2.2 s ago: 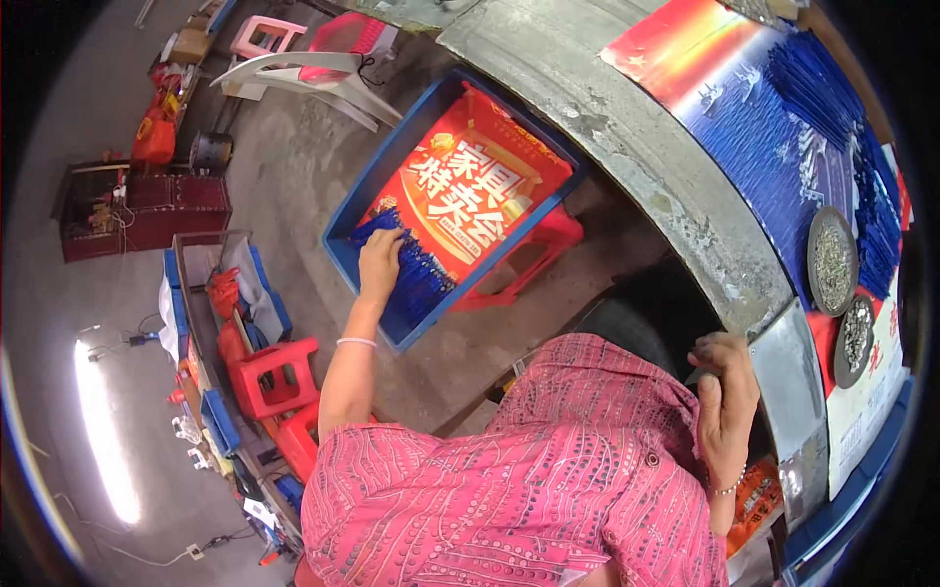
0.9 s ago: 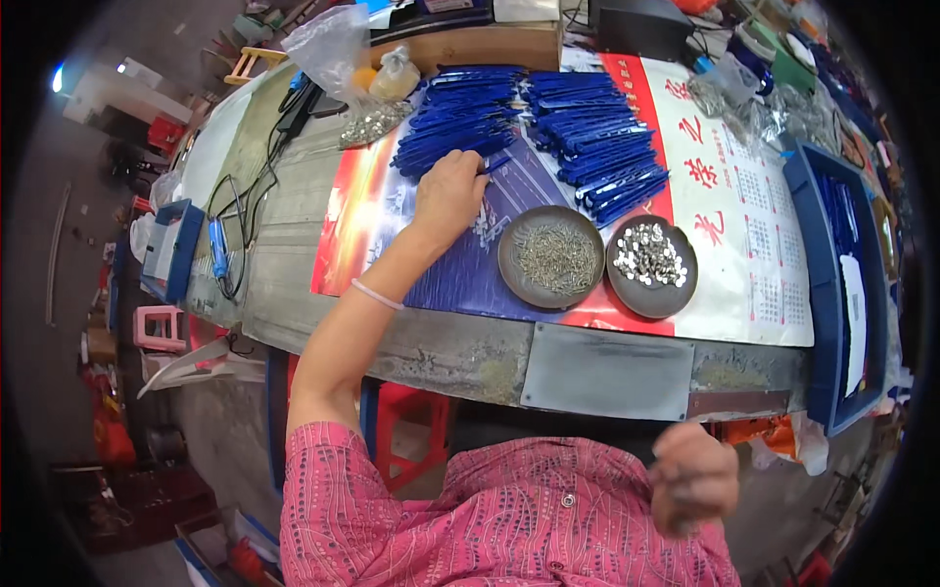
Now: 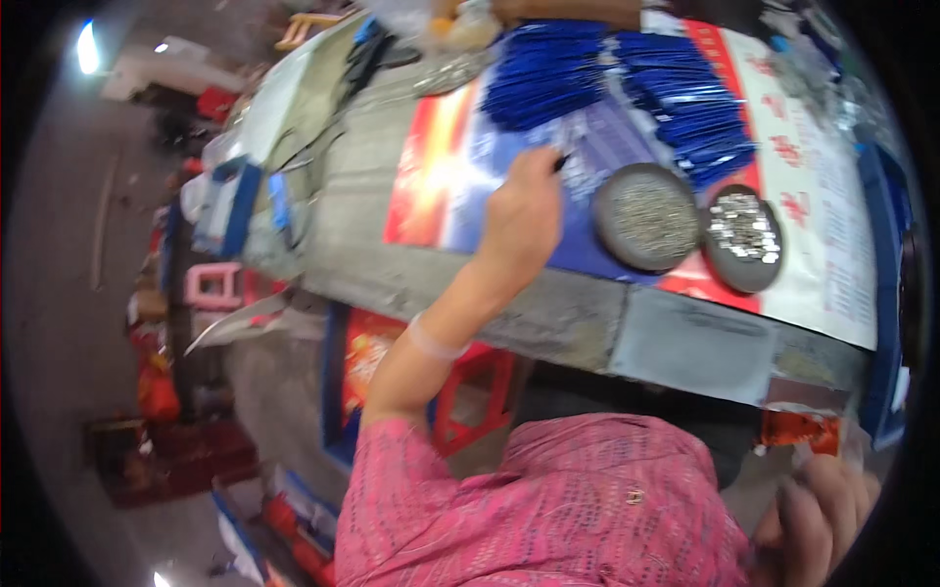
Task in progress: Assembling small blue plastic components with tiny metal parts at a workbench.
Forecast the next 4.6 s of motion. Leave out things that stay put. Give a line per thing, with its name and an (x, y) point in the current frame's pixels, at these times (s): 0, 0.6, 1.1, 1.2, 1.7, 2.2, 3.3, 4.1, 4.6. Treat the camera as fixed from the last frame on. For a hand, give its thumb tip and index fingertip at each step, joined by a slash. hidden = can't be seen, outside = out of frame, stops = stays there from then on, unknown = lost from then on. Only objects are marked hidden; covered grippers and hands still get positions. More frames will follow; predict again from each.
blue plastic stick: (560, 161) (645, 350) (635, 359) (632, 357) (622, 352) (648, 378) (564, 343) (619, 350) (650, 353)
left hand: (539, 188)/(540, 168) (641, 364)/(646, 344) (632, 374)/(638, 351) (629, 371)/(636, 349) (615, 362)/(621, 345) (634, 381)/(640, 365) (644, 410)/(632, 392) (649, 371)/(658, 358) (645, 363)/(647, 348)
right hand: (761, 462)/(790, 411) (697, 251)/(695, 229) (649, 218)/(656, 213) (647, 210)/(656, 204) (658, 209)/(657, 204) (665, 358)/(666, 336) (658, 399)/(656, 383) (671, 397)/(666, 371) (729, 291)/(732, 252)

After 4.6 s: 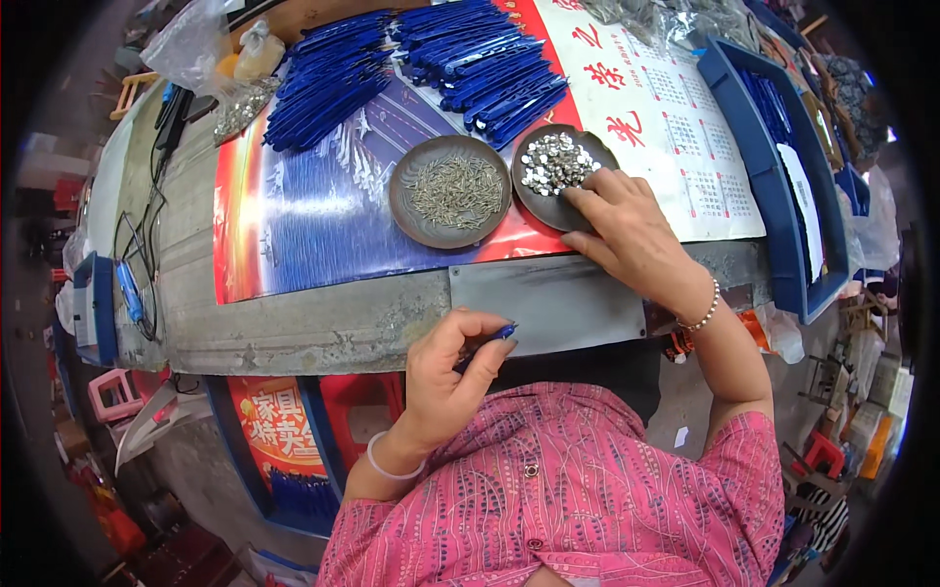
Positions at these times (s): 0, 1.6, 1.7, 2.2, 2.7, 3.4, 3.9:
blue plastic stick: (502, 333) (552, 336) (549, 338) (545, 329) (557, 331) (526, 346) (523, 326)
left hand: (500, 345)/(497, 328) (542, 359)/(545, 328) (542, 363)/(542, 333) (536, 359)/(538, 331) (543, 360)/(550, 330) (519, 368)/(512, 350) (515, 361)/(504, 343)
right hand: (581, 238)/(575, 197) (552, 343)/(567, 320) (551, 345)/(563, 321) (528, 344)/(550, 331) (531, 346)/(553, 337) (548, 308)/(605, 232) (524, 354)/(558, 298)

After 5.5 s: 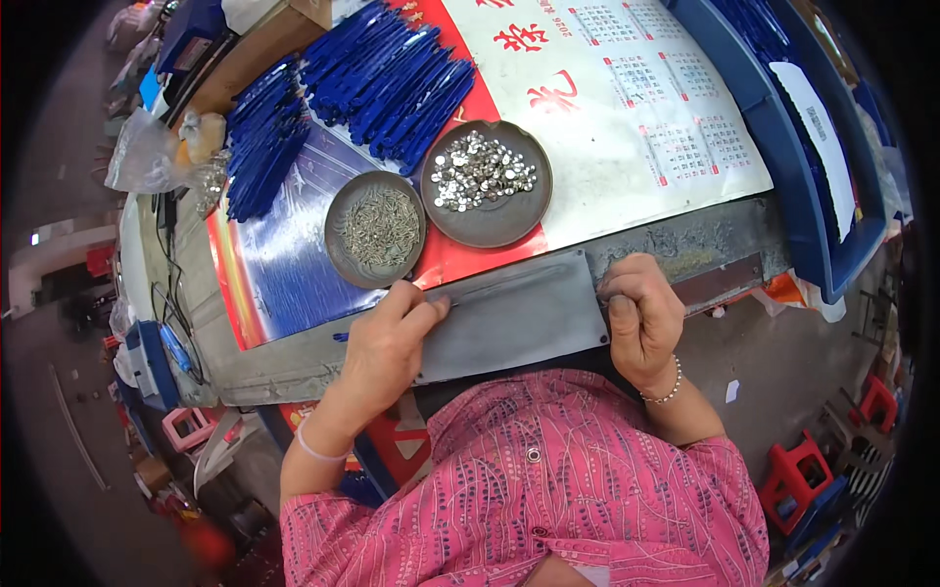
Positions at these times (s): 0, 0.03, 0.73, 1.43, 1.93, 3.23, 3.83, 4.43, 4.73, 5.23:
blue plastic stick: (342, 338) (343, 338) (471, 306) (481, 363) (449, 405) (453, 382) (454, 378) (452, 377) (455, 372) (447, 384)
left hand: (427, 321)/(448, 305) (427, 321)/(449, 305) (464, 319)/(472, 295) (480, 391)/(467, 361) (437, 382)/(451, 356) (457, 406)/(441, 391) (453, 401)/(439, 377) (453, 399)/(442, 380) (452, 396)/(442, 377) (448, 404)/(434, 384)
right hand: (606, 294)/(612, 294) (605, 294)/(610, 294) (572, 317)/(577, 308) (468, 370)/(487, 367) (495, 343)/(485, 360) (447, 384)/(455, 379) (457, 385)/(460, 378) (448, 382)/(451, 378) (452, 376)/(456, 372) (448, 388)/(447, 390)

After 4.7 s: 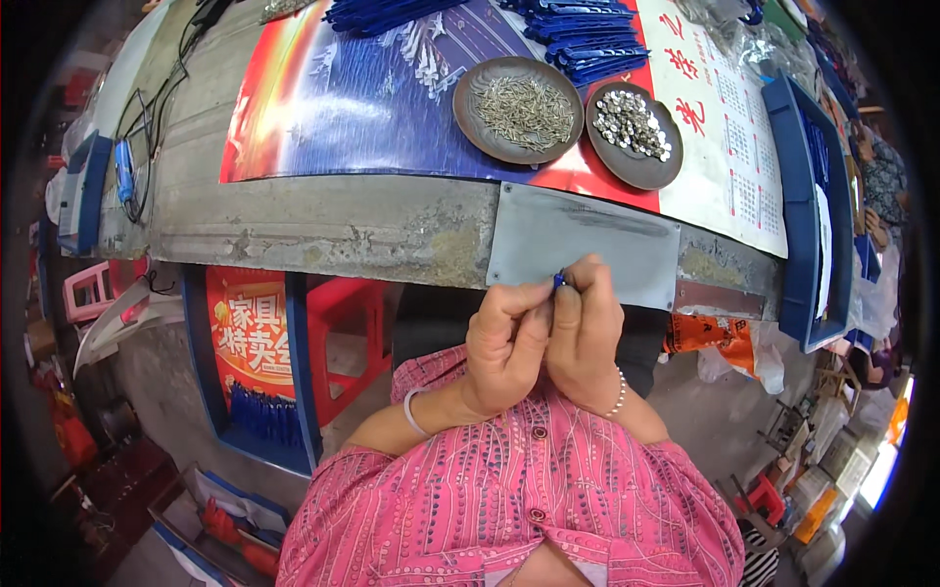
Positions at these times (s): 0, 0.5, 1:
right hand: (554, 283)/(558, 282) (544, 296)/(556, 294) (563, 276)/(571, 265)

